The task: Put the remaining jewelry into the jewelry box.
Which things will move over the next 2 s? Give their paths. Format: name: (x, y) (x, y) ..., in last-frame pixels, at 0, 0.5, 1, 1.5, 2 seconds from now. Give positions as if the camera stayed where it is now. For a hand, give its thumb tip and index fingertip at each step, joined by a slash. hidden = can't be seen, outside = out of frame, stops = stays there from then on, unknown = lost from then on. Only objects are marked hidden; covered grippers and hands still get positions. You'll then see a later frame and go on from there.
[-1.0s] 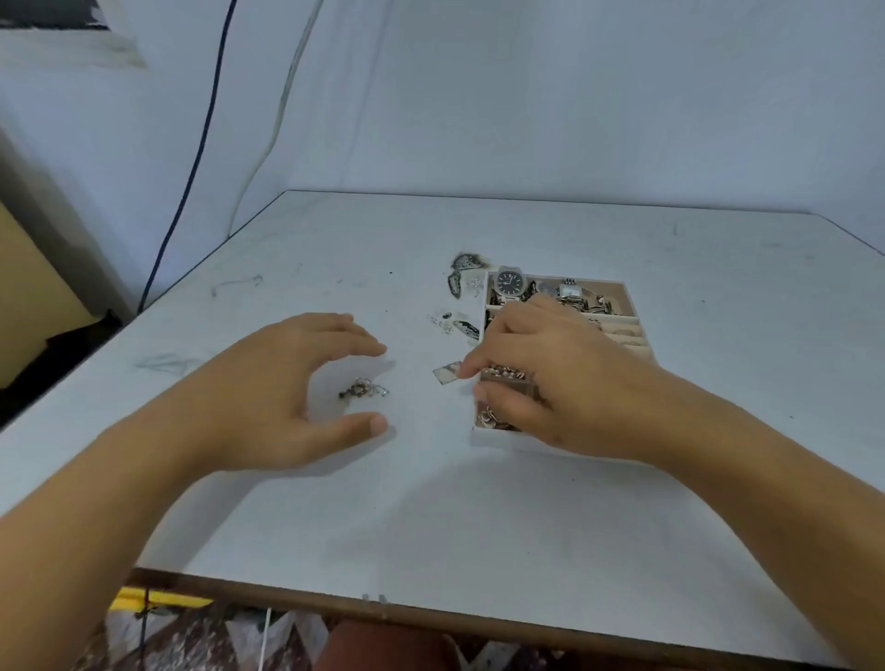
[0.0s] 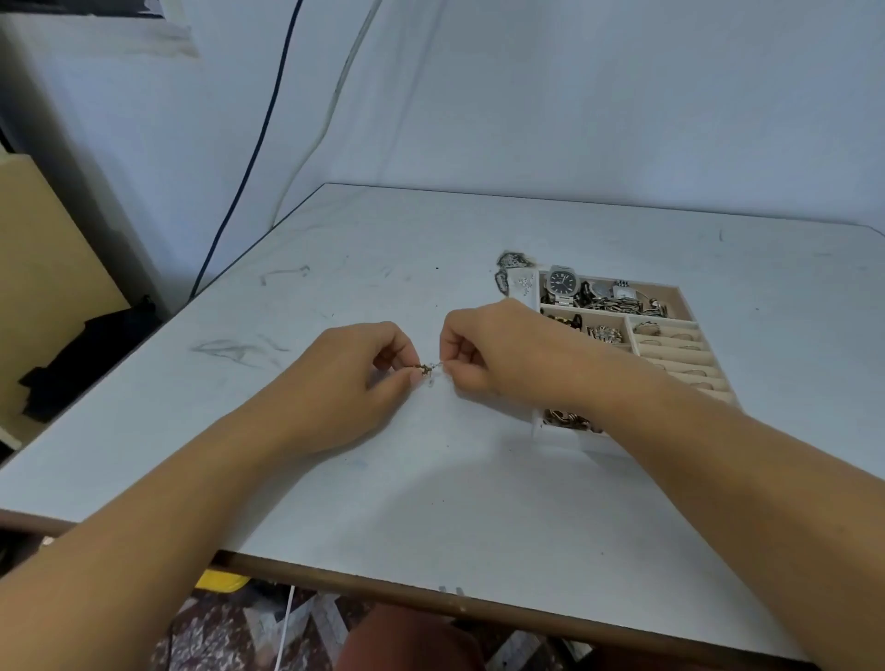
small metal jewelry piece: (429, 371) (589, 313) (682, 358) (666, 372) (634, 428)
left hand: (421, 372)/(417, 374) (529, 343)/(530, 330) (616, 395)/(606, 365) (604, 392)/(597, 369) (602, 392)/(596, 367)
right hand: (451, 361)/(448, 362) (595, 305)/(597, 305) (690, 359)/(698, 356) (678, 367)/(687, 367) (644, 403)/(631, 406)

